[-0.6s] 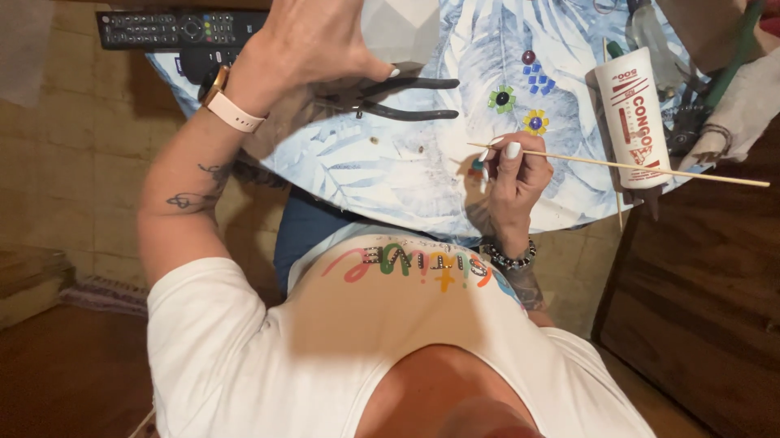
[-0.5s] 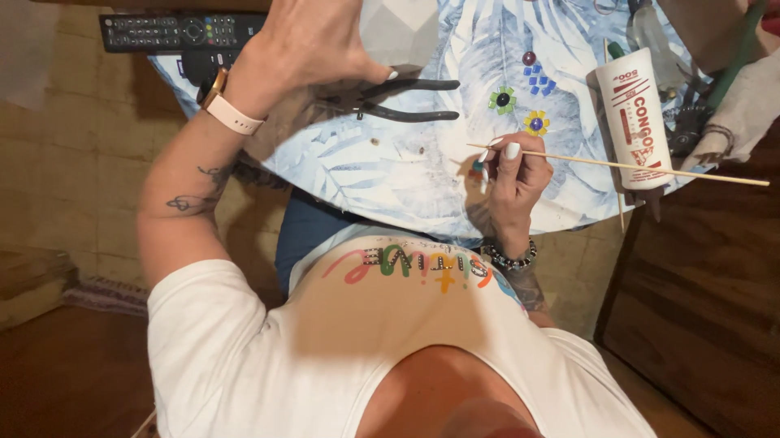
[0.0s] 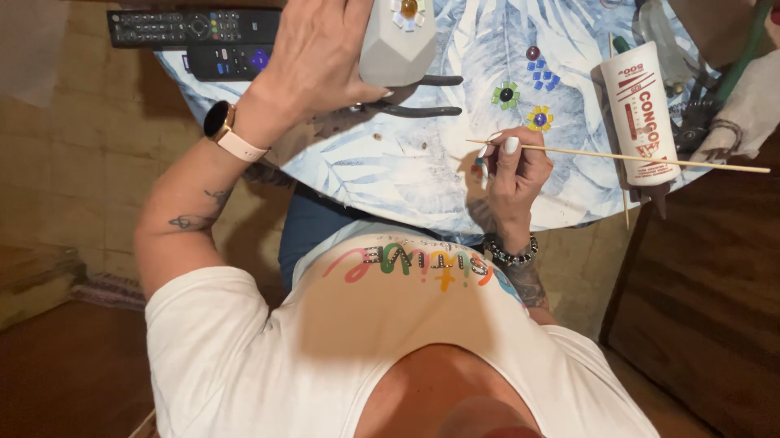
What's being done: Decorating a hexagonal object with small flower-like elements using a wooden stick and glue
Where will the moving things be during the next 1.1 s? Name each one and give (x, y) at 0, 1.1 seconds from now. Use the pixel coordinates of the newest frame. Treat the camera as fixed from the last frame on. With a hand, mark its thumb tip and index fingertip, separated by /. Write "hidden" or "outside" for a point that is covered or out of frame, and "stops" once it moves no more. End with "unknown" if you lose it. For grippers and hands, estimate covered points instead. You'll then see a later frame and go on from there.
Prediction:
left hand: (390, 88)/outside (265, 144)/(263, 153)
right hand: (511, 141)/(495, 143) (556, 108)/(561, 126)

